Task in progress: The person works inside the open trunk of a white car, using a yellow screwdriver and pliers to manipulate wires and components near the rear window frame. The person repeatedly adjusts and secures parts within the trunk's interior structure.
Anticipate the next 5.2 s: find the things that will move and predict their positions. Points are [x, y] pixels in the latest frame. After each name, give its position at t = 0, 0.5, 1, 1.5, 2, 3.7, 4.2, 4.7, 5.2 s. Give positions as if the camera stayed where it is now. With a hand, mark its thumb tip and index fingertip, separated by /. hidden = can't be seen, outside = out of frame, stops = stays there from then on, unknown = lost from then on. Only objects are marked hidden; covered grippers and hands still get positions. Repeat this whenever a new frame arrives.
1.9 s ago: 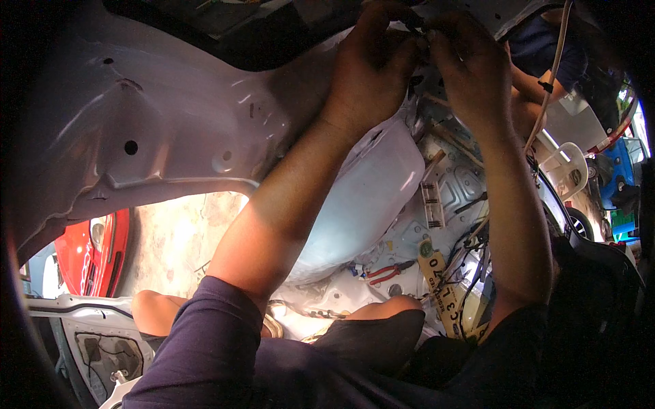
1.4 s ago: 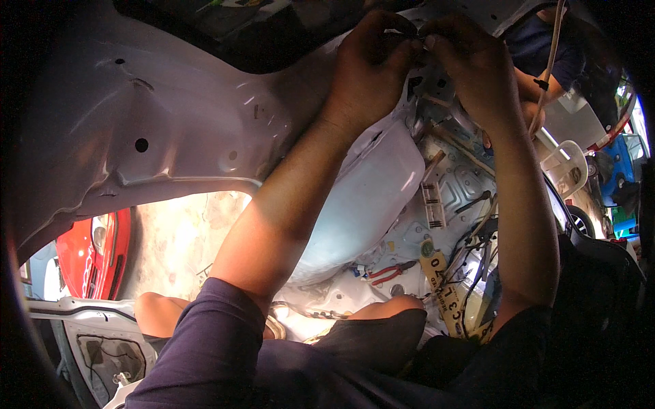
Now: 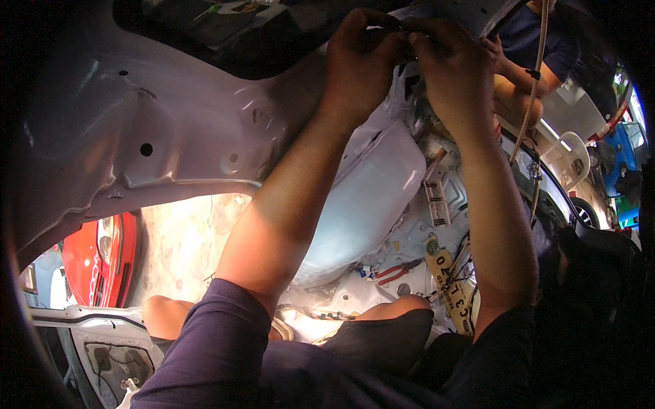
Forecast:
yellow-handled screwdriver: hidden hidden hidden [420, 115] [398, 98] hidden [380, 82] [375, 82] [382, 67]
thin black wire with clip: [403, 34] [409, 44] [400, 54] [403, 66] [408, 66] hidden [366, 54] [379, 52] [378, 42]
left hand: [401, 37]/[395, 26] [400, 41]/[399, 31] [398, 59]/[400, 49] [403, 78]/[405, 65] [408, 75]/[407, 71] [271, 351]/[268, 337] [376, 120]/[418, 96] [374, 70]/[378, 51] [377, 52]/[368, 46]
right hand: [420, 36]/[415, 28] [438, 54]/[439, 26] [416, 54]/[415, 52] [415, 69]/[409, 67] [419, 78]/[403, 74] [429, 76]/[428, 70] [373, 76]/[379, 67] [388, 59]/[373, 59] [392, 70]/[378, 54]

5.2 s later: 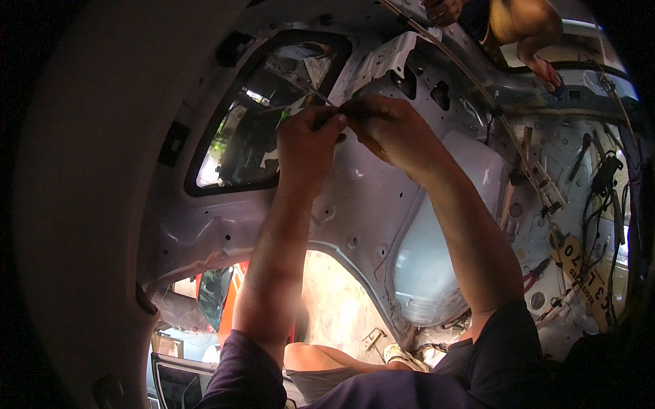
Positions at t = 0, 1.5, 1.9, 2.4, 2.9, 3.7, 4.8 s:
yellow-handled screwdriver: [353, 123] [337, 104] hidden hidden hidden hidden [357, 94]
left hand: [341, 117]/[339, 115] [335, 122]/[333, 114] [335, 120]/[331, 117] [358, 67]/[350, 67] [369, 44]/[350, 39] [350, 62]/[350, 45] [346, 70]/[341, 63]
right hand: [359, 120]/[345, 116] [350, 125]/[349, 114] [351, 121]/[345, 109] [373, 80]/[367, 68] [374, 87]/[375, 80] [365, 43]/[365, 37] [352, 67]/[361, 62]

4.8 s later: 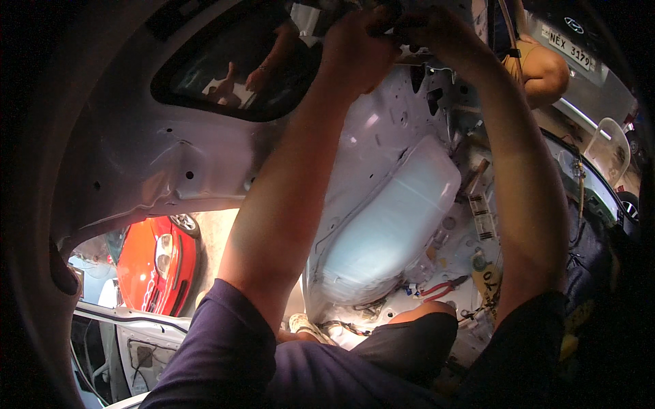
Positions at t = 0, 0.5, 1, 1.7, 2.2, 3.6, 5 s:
left hand: [390, 36]/[384, 26] [383, 50]/[381, 39] [392, 17]/[396, 26] [401, 33]/[396, 31] [395, 40]/[389, 22] [386, 48]/[386, 44] [394, 47]/[389, 43]
right hand: [397, 37]/[403, 37] [408, 32]/[413, 30] [405, 27]/[415, 28] [407, 43]/[411, 34] [410, 34]/[414, 32] [408, 48]/[412, 39] [395, 51]/[387, 25]

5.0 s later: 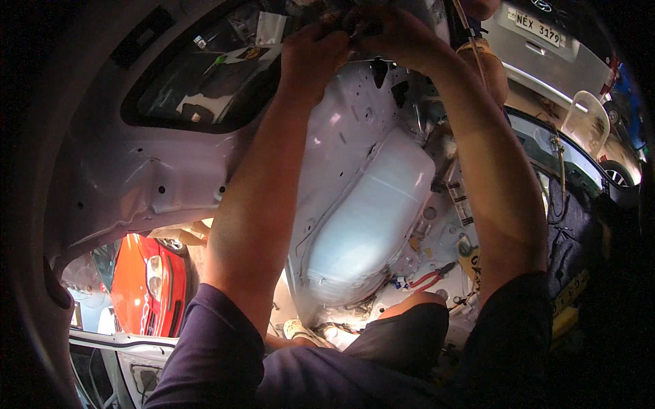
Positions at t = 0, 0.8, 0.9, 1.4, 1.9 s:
left hand: [350, 46]/[345, 42] [344, 44]/[343, 37] [343, 43]/[344, 39] [335, 40]/[340, 36] [330, 48]/[340, 57]

